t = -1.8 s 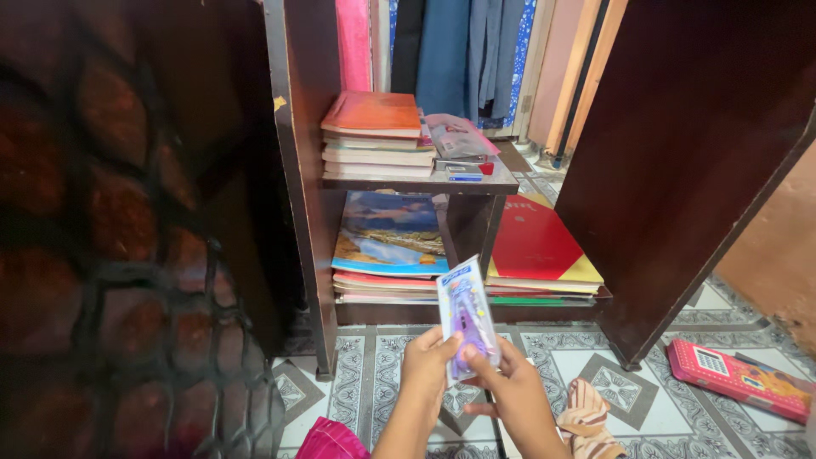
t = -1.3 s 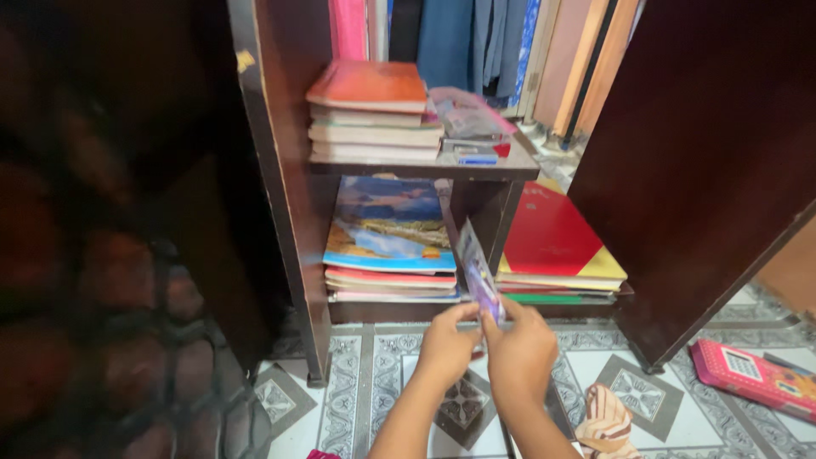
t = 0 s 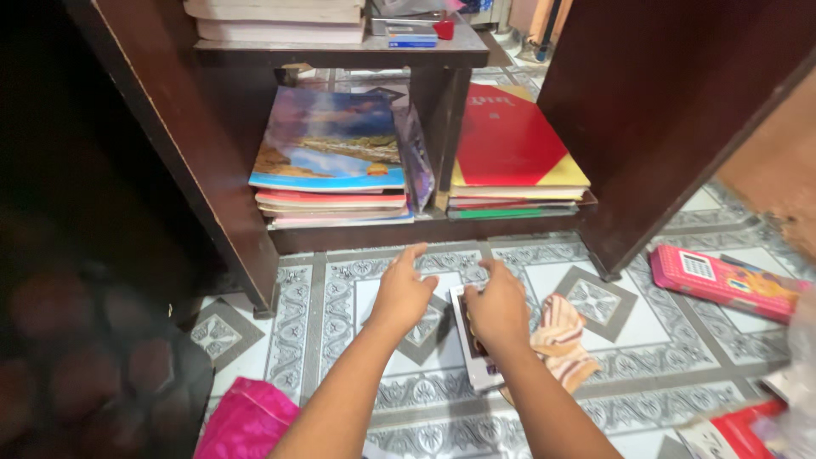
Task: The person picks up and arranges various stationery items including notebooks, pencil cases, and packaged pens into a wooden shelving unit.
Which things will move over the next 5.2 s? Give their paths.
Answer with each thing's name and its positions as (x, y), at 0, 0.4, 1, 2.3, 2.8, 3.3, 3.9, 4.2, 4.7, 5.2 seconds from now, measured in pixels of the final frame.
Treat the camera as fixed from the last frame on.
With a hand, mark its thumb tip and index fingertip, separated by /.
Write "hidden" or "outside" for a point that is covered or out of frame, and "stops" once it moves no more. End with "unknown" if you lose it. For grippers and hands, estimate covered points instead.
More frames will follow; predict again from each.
black FOGG box: (474, 338) (478, 335) (471, 302) (612, 195) (597, 171) (578, 148) stops
left hand: (434, 282)/(422, 248) (486, 349)/(451, 336) (495, 382)/(450, 295) (528, 222)/(542, 176) (535, 237)/(533, 180) (536, 236)/(532, 179) (555, 221)/(563, 201) (629, 287)/(628, 280) (709, 312)/(708, 264) (697, 320)/(669, 259)
right hand: (470, 289)/(483, 267) (487, 369)/(519, 328) (499, 332)/(503, 305) (619, 222)/(640, 181) (603, 198)/(629, 194) (569, 209)/(587, 182) (599, 214)/(604, 178) (710, 277)/(685, 247) (737, 311)/(753, 276) (729, 314)/(744, 286)

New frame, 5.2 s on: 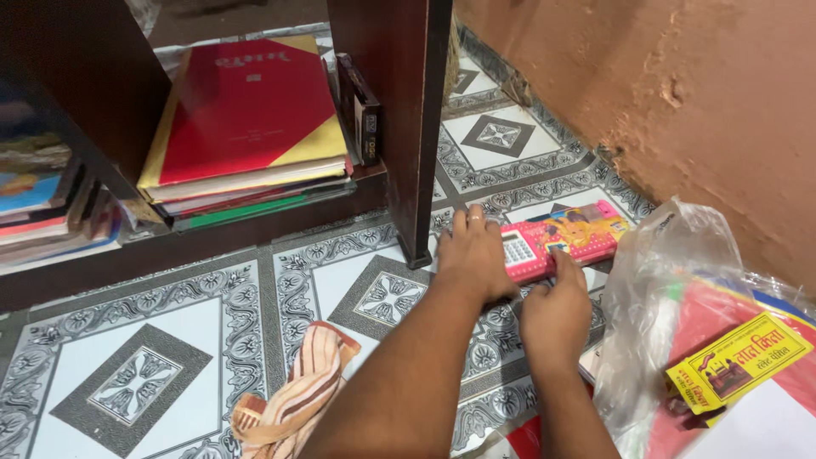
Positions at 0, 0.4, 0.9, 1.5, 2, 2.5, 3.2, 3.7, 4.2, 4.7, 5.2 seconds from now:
pink pencil case with calculator: (555, 241) (562, 266) (457, 323) (124, 327) (231, 250) (280, 194) (227, 270) outside outside (1, 112) (27, 113)
left hand: (515, 298)/(484, 227) (555, 321)/(488, 256) (413, 423)/(338, 310) (75, 347)/(149, 364) (160, 318)/(203, 319) (191, 309)/(211, 267) (95, 288)/(152, 282) outside outside outside outside
right hand: (547, 285)/(561, 246) (568, 275)/(614, 271) (459, 312)/(523, 292) outside/(111, 354) (223, 330)/(267, 282) (267, 252)/(290, 241) (302, 279)/(314, 258) outside outside outside (26, 167)/(11, 94)

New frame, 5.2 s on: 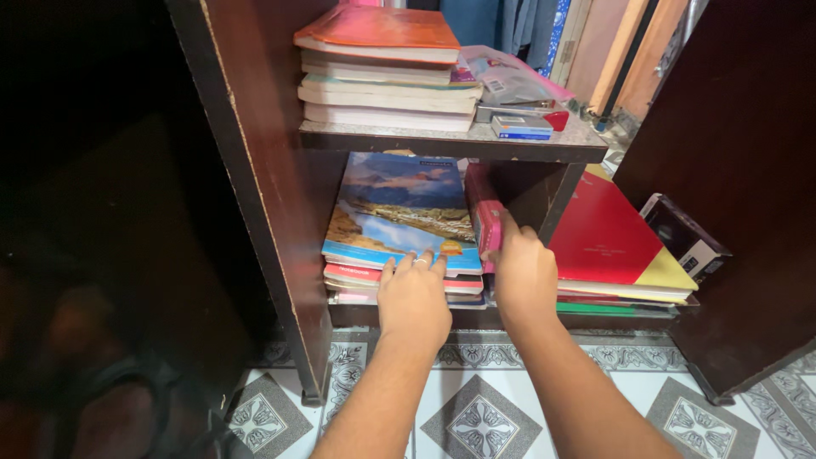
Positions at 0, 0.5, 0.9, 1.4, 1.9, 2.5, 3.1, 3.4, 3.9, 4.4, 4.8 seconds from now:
purple pen in clear packet: (486, 234) (486, 234) (486, 234) (486, 234) (481, 224) (491, 230) (556, 384) (576, 437) (581, 427) stops
pink pencil case with calculator: (483, 214) (483, 211) (515, 240) (440, 267) (418, 250) (433, 261) (473, 284) (491, 288) (503, 262) (506, 270) (494, 247)
left hand: (431, 293)/(438, 253) (433, 294)/(438, 257) (466, 296)/(451, 267) (436, 293)/(443, 294) (420, 278)/(414, 281) (433, 282)/(428, 285) (472, 308)/(467, 311) (486, 312)/(488, 314) (486, 298)/(466, 293) (439, 322)/(438, 252) (434, 317)/(436, 254)
right hand: (489, 255)/(505, 209) (481, 249)/(502, 219) (510, 283)/(547, 267) (481, 343)/(494, 314) (505, 293)/(489, 259) (505, 296)/(503, 294) outside/(586, 456) outside/(588, 419) (504, 305)/(530, 295) (503, 315)/(539, 300) (484, 296)/(515, 287)

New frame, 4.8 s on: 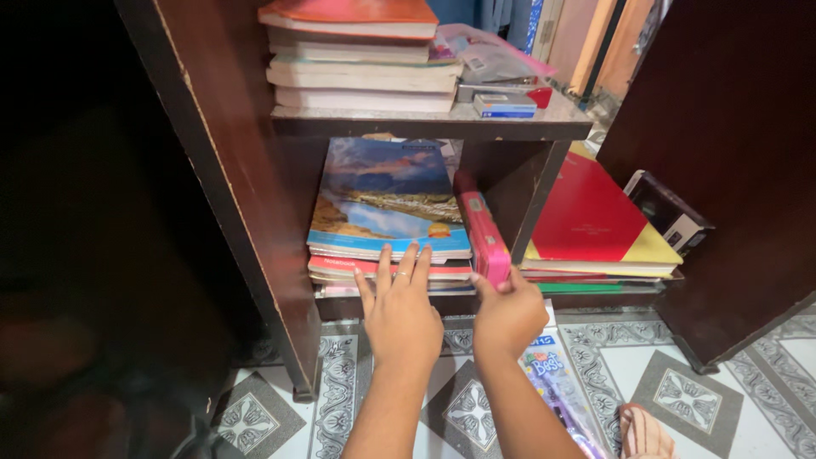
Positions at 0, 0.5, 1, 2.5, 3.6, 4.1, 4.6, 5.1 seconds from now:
purple pen in clear packet: (557, 389) (557, 389) (580, 410) (747, 237) (650, 212) stops
striped beige cloth: (645, 433) (645, 433) (645, 433) (645, 433) (645, 433) outside outside outside
left hand: (424, 306)/(424, 242) (439, 310)/(446, 256) (536, 389)/(507, 349) (598, 306)/(604, 250) (590, 331)/(604, 286) outside/(588, 421) outside/(729, 451) outside
right hand: (474, 282)/(505, 271) (493, 282)/(500, 263) (555, 401)/(596, 372) (745, 274)/(761, 247) (605, 366)/(625, 339) outside outside outside

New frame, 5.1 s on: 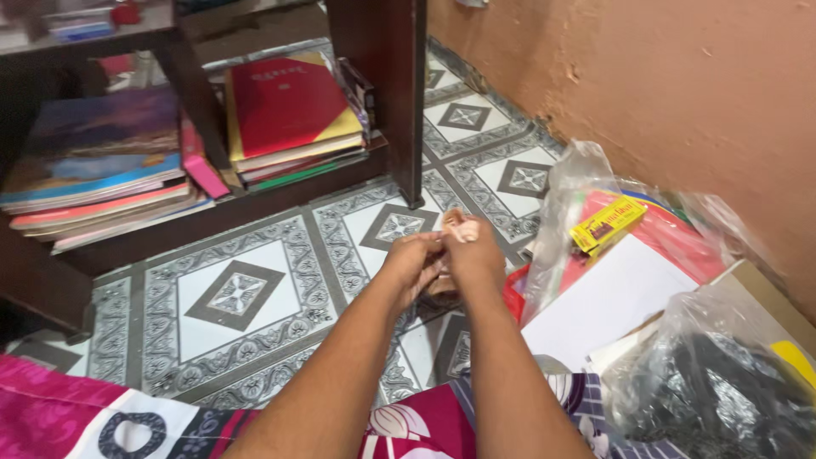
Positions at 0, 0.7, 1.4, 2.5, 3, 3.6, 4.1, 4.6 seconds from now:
striped beige cloth: (446, 261) (503, 248) stops
left hand: (441, 241)/(447, 233) (349, 261)/(351, 248) (36, 360)/(48, 338) (20, 360)/(38, 324) (41, 196)/(63, 188) (8, 85)/(0, 51) outside (26, 143)/outside
right hand: (445, 235)/(470, 225) (442, 222)/(443, 223) (368, 322)/(350, 274) (232, 251)/(208, 193) (131, 162)/(137, 134) (117, 72)/(99, 49) (94, 100)/(51, 23) (126, 121)/(108, 56)

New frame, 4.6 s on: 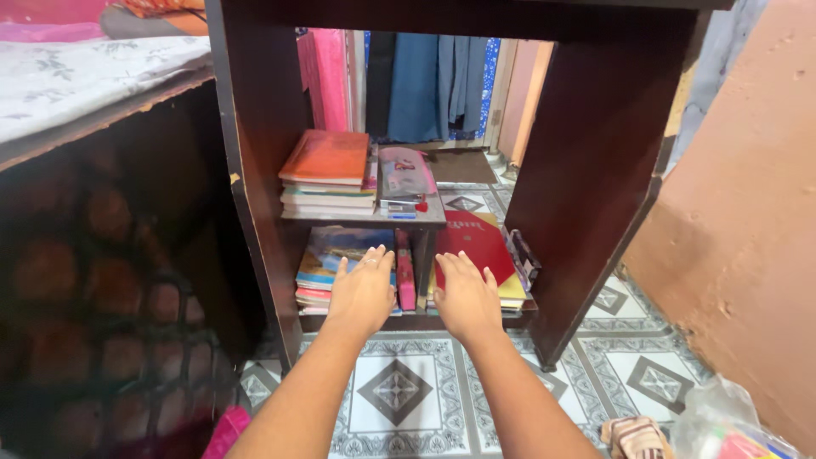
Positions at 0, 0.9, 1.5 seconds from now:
left hand: (388, 290)/(387, 253) (392, 337)/(386, 302) (422, 372)/(414, 337)
right hand: (439, 293)/(441, 256) (455, 340)/(462, 300) (448, 387)/(457, 341)

